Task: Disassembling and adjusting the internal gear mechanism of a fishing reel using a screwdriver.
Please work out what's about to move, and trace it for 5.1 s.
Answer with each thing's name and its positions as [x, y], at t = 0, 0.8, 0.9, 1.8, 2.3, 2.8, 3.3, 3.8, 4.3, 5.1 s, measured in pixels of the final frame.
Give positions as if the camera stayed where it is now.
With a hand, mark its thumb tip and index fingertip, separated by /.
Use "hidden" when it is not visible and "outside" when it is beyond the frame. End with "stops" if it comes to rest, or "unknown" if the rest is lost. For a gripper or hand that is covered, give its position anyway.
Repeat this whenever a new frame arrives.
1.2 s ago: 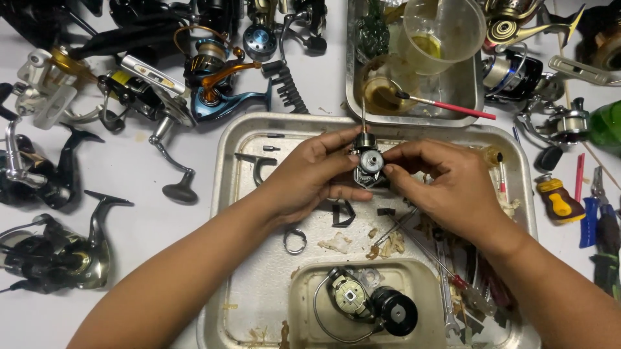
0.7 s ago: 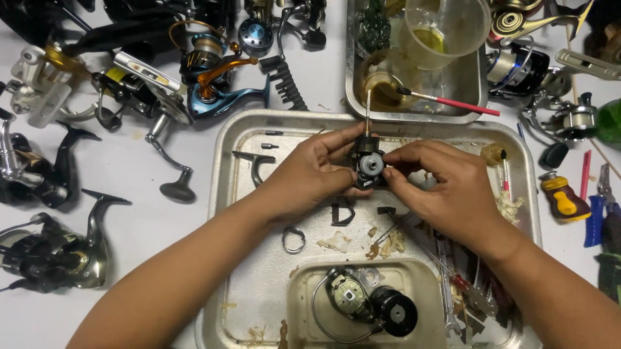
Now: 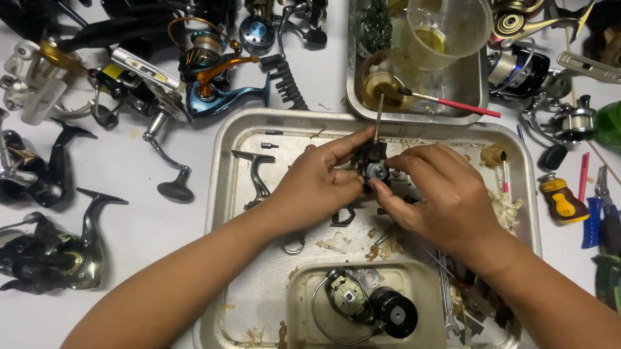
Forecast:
black fishing reel body with silver gear and shaft: [374, 163] [374, 163] [377, 163] [379, 165] [381, 166] [385, 169] [386, 179] [378, 192] [376, 190] [380, 195]
left hand: [364, 187]/[375, 129] [367, 184]/[375, 129] [370, 183]/[375, 129] [371, 158]/[372, 152] [371, 161]/[367, 157] [376, 172]/[382, 164] [377, 189]/[392, 159] [371, 195]/[392, 156] [351, 194]/[381, 136] [365, 195]/[387, 158]
right hand: [374, 180]/[394, 165] [380, 180]/[384, 169] [383, 179]/[395, 165] [387, 182]/[394, 164] [387, 184]/[399, 160] [395, 183]/[401, 163] [403, 193]/[406, 170] [393, 198]/[395, 176] [391, 198]/[390, 176] [396, 203]/[394, 182]

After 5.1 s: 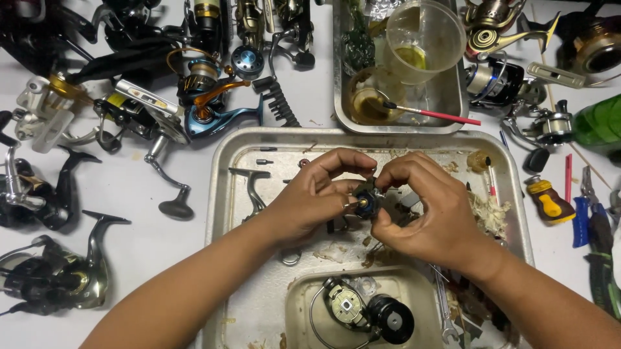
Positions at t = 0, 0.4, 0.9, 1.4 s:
black fishing reel body with silver gear and shaft: [367, 202] [365, 200] [366, 191] [373, 187]
left hand: [352, 202]/[372, 167] [352, 194]/[368, 175] [357, 191]/[365, 172] [362, 186]/[370, 174]
right hand: [382, 209]/[379, 188] [381, 206]/[378, 189] [381, 202]/[382, 182] [388, 201]/[387, 178]

